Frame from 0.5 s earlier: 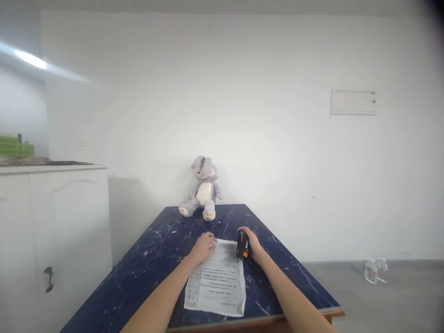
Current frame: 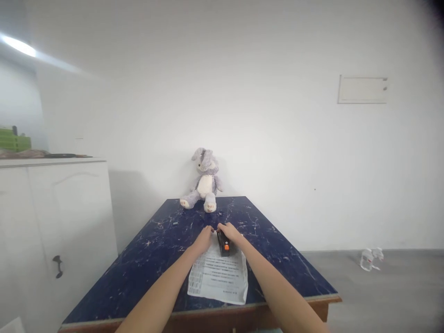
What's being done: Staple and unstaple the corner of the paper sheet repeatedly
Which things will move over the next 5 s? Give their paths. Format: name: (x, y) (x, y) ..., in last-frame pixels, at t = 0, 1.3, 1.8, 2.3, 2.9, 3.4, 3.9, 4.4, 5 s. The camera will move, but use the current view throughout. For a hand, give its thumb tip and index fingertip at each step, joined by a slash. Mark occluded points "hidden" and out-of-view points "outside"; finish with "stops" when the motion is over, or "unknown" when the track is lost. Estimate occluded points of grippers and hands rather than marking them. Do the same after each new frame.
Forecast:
black stapler with orange button: (223, 241) (223, 236) (222, 235) (220, 228) (224, 224) (227, 237) stops
left hand: (208, 239)/(215, 234) (208, 229)/(212, 229) (208, 218)/(212, 226) (204, 223)/(206, 222) (202, 223)/(204, 222) (220, 225)/(219, 220) (205, 215)/(207, 216) (184, 229)/(183, 224) (207, 221)/(207, 217)
right hand: (218, 226)/(219, 232) (230, 237)/(224, 231) (232, 237)/(226, 230) (228, 233)/(218, 225) (229, 231)/(226, 223) (223, 226)/(223, 220) (230, 221)/(229, 221) (243, 227)/(242, 228) (239, 222)/(238, 224)

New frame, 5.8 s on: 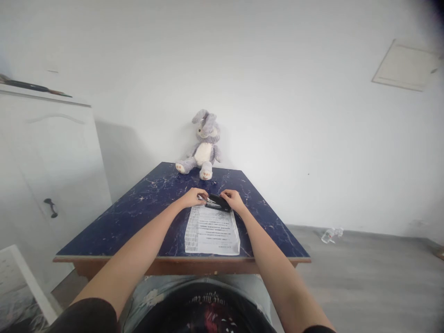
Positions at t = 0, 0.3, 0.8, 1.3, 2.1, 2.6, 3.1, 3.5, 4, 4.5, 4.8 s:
left hand: (207, 204)/(208, 199) (208, 202)/(208, 196) (206, 204)/(208, 198) (199, 203)/(202, 199) (198, 202)/(199, 196) (201, 202)/(202, 197) (207, 203)/(206, 198) (210, 204)/(209, 199) (206, 198)/(207, 197) stops
right hand: (222, 194)/(221, 197) (222, 194)/(221, 198) (222, 194)/(220, 198) (222, 194)/(221, 198) (217, 201)/(217, 199) (216, 202)/(216, 199) (216, 202)/(216, 200) (214, 202)/(216, 201) (214, 205)/(213, 198) stops

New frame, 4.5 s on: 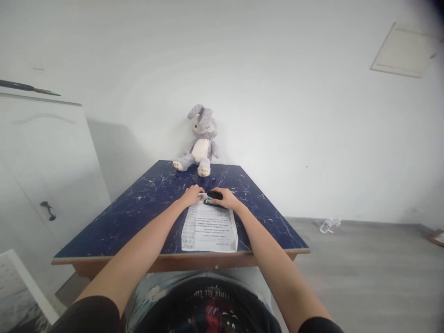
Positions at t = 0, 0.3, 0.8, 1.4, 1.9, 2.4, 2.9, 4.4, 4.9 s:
printed white paper sheet: (210, 224) (209, 224) (211, 216) (209, 210) (208, 206) (206, 205) (206, 205) (208, 212) (208, 213)
black stapler with orange button: (214, 198) (214, 198) (231, 186) (234, 189) (233, 191) (229, 190) (225, 197) (235, 206) (236, 208)
left hand: (202, 196)/(204, 194) (202, 196)/(204, 195) (198, 190)/(201, 190) (193, 184)/(197, 185) (190, 179)/(194, 179) (189, 177)/(193, 178) (189, 177)/(193, 177) (195, 181)/(198, 180) (196, 181)/(199, 181)
right hand: (212, 201)/(210, 194) (212, 201)/(210, 195) (231, 179)/(232, 181) (233, 180)/(235, 181) (229, 190)/(229, 185) (228, 195)/(223, 187) (220, 205)/(219, 194) (223, 197)/(224, 199) (221, 200)/(221, 203)

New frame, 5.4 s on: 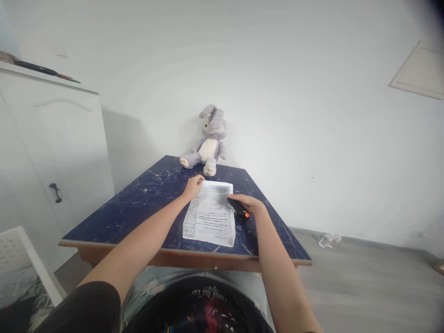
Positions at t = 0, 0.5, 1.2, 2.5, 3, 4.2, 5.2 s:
printed white paper sheet: (210, 215) (211, 224) (214, 233) (168, 215) (200, 218) (219, 220) (219, 218)
black stapler with orange button: (239, 209) (238, 201) (219, 213) (168, 198) (203, 201) (219, 199) (213, 194)
left hand: (201, 182)/(206, 182) (207, 198)/(207, 194) (198, 188)/(202, 189) (118, 164)/(125, 174) (136, 160)/(139, 171) (203, 178)/(208, 185) (200, 175)/(209, 185)
right hand: (227, 197)/(227, 201) (230, 185)/(231, 195) (212, 197)/(211, 206) (167, 187)/(165, 180) (205, 193)/(201, 185) (227, 205)/(215, 194) (216, 201)/(208, 190)

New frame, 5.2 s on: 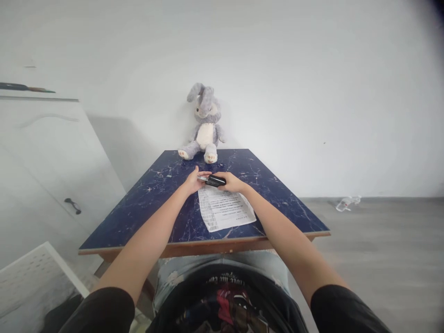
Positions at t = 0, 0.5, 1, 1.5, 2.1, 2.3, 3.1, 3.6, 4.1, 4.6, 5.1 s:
black stapler with orange button: (215, 181) (217, 179) (220, 172) (225, 182) stops
left hand: (198, 164)/(210, 173) (198, 168)/(207, 172) (201, 172)/(201, 170) (211, 165)/(210, 162) (188, 162)/(189, 162) (174, 177)/(172, 172) (208, 174)/(207, 171) (205, 181)/(209, 180) (210, 182)/(213, 181) (210, 182)/(214, 181) (210, 182)/(211, 178)
right hand: (220, 188)/(210, 178) (223, 182)/(209, 176) (222, 180)/(219, 173) (217, 172)/(219, 163) (232, 165)/(231, 165) (249, 176)/(247, 175) (218, 184)/(219, 176) (220, 185)/(222, 182) stops

